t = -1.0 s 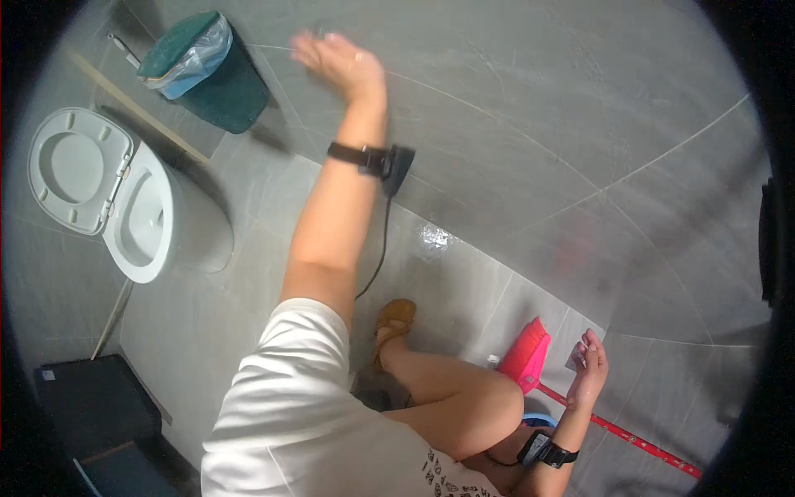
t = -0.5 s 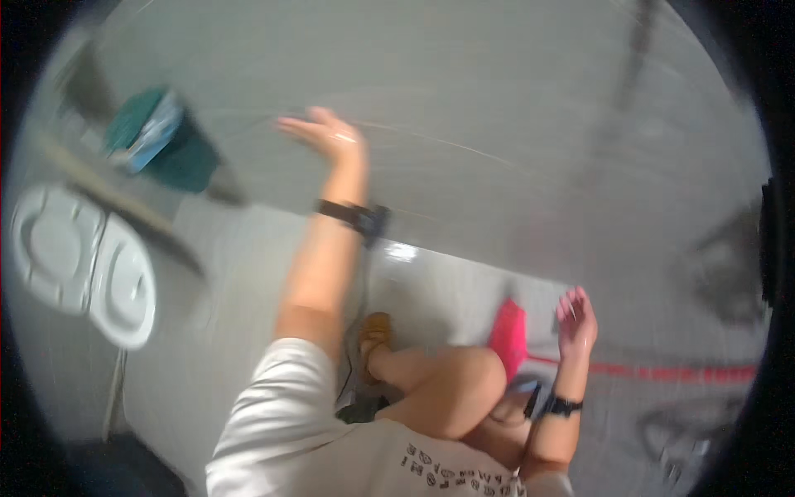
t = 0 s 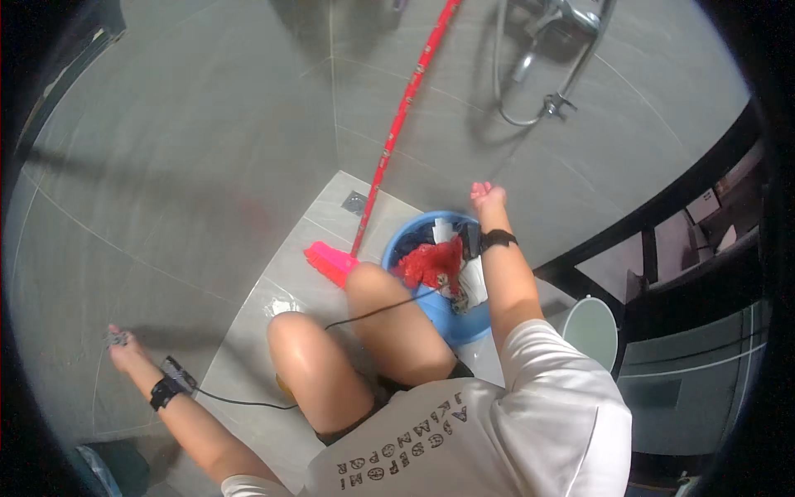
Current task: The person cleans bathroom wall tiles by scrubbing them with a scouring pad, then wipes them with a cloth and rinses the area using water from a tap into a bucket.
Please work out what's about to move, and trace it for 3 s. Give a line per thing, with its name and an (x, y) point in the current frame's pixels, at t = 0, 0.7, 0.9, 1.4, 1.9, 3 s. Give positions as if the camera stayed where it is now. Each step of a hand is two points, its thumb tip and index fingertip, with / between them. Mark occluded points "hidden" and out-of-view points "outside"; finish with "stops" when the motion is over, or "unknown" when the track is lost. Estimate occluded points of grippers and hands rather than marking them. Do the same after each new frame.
steel wool scouring pad: (117, 337) (201, 272) (188, 234) hidden hidden hidden
left hand: (105, 338)/(104, 326) (186, 261)/(197, 258) (173, 230)/(177, 224) (114, 320)/(116, 349) (101, 361)/(106, 385) (107, 203)/(78, 190)
right hand: (495, 183)/(485, 179) (390, 147)/(372, 146) (198, 199)/(190, 209) (268, 243)/(266, 244) (277, 227)/(277, 231) (254, 242)/(248, 245)

